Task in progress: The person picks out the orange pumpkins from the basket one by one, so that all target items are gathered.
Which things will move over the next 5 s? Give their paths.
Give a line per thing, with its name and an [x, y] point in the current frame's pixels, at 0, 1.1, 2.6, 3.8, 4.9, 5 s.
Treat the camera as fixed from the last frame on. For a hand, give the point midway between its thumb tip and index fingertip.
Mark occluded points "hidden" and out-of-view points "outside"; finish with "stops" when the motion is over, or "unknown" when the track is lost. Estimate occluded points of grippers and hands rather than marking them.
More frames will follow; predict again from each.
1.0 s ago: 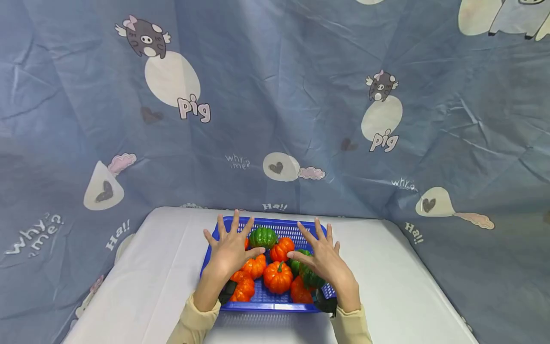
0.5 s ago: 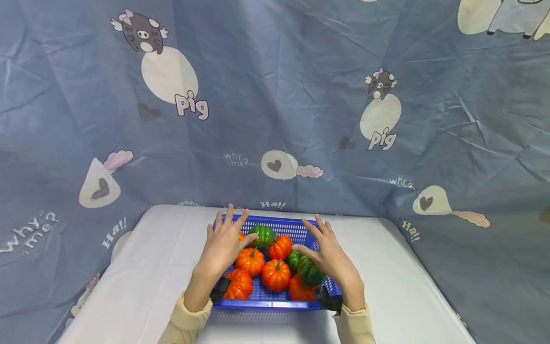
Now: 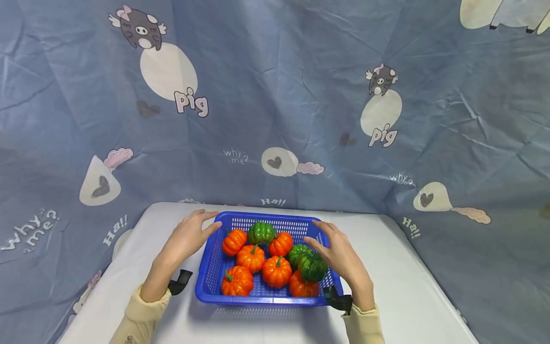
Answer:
orange pumpkin: [302, 285] [302, 285] [301, 284] [306, 277] [341, 239] [344, 238]
green pumpkin: [313, 267] [310, 265] [303, 249] stops
left hand: [214, 219] [206, 238] [205, 239] stops
right hand: [302, 231] [313, 273] [300, 287] [303, 274] [339, 237] [343, 236]

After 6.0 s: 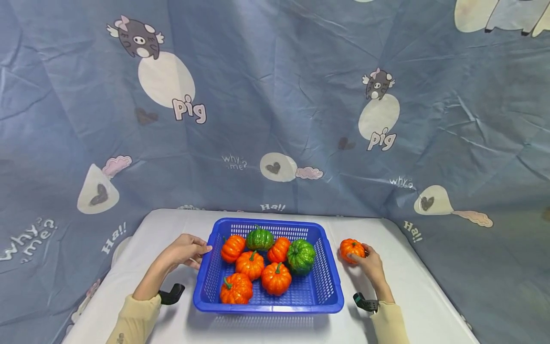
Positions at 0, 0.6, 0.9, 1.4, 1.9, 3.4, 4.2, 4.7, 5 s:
orange pumpkin: [276, 279] [276, 279] [276, 279] [276, 279] [276, 279] [273, 281] [268, 288] stops
green pumpkin: [301, 255] [301, 255] [301, 255] [301, 255] [295, 259] [298, 285] stops
right hand: [351, 250] [352, 247] [346, 237] [323, 236] [294, 253] [271, 281] [270, 289] [265, 287] [265, 287]

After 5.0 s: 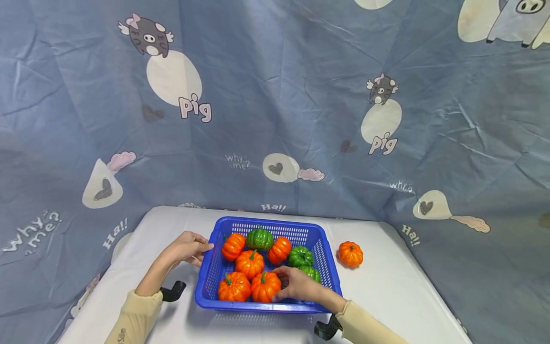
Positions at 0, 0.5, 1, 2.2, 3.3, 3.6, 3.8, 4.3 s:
orange pumpkin: [266, 288] [264, 289] [264, 288] [277, 274] [377, 254] [375, 258] stops
right hand: [266, 286] [265, 287] [265, 286] [277, 272] [377, 256] [374, 262] [377, 259] [344, 237]

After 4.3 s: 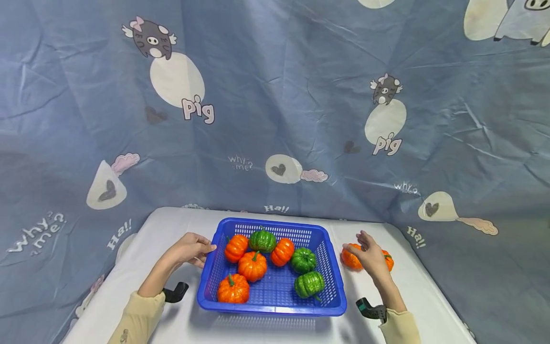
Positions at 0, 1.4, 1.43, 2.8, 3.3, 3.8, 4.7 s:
orange pumpkin: [283, 252] [282, 252] [282, 252] [289, 253] [291, 253] [302, 254] [377, 279]
right hand: [348, 239] [278, 254] [278, 254] [286, 252] [288, 251] [300, 251] [375, 281]

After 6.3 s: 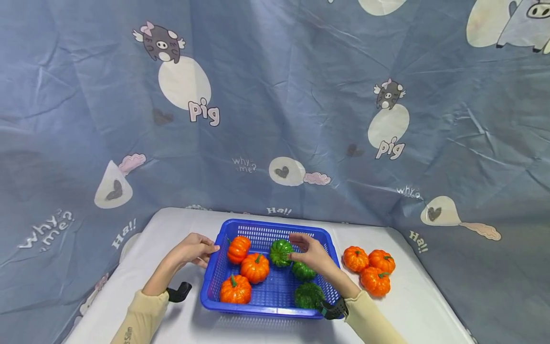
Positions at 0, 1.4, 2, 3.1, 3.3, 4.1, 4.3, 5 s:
orange pumpkin: [254, 268] [254, 269] [264, 262] [408, 265] [414, 278] [402, 282] stops
right hand: [282, 246] [253, 267] [262, 261] [406, 265] [411, 277] [400, 266] [370, 250] [264, 258]

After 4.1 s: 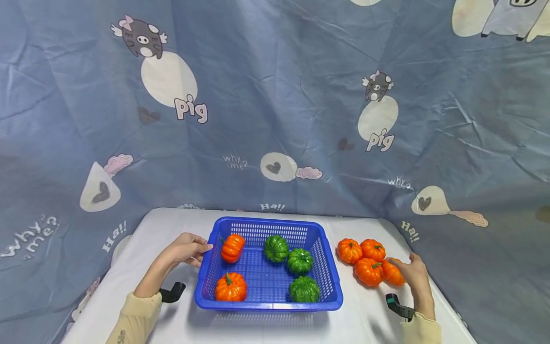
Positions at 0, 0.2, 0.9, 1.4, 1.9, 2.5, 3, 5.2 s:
orange pumpkin: [231, 288] [231, 288] [231, 288] [231, 288] [231, 288] [230, 288] [232, 287] [392, 290]
right hand: [393, 256] [363, 242] [258, 256] [233, 274] [235, 270] [230, 282] [232, 283] [392, 282]

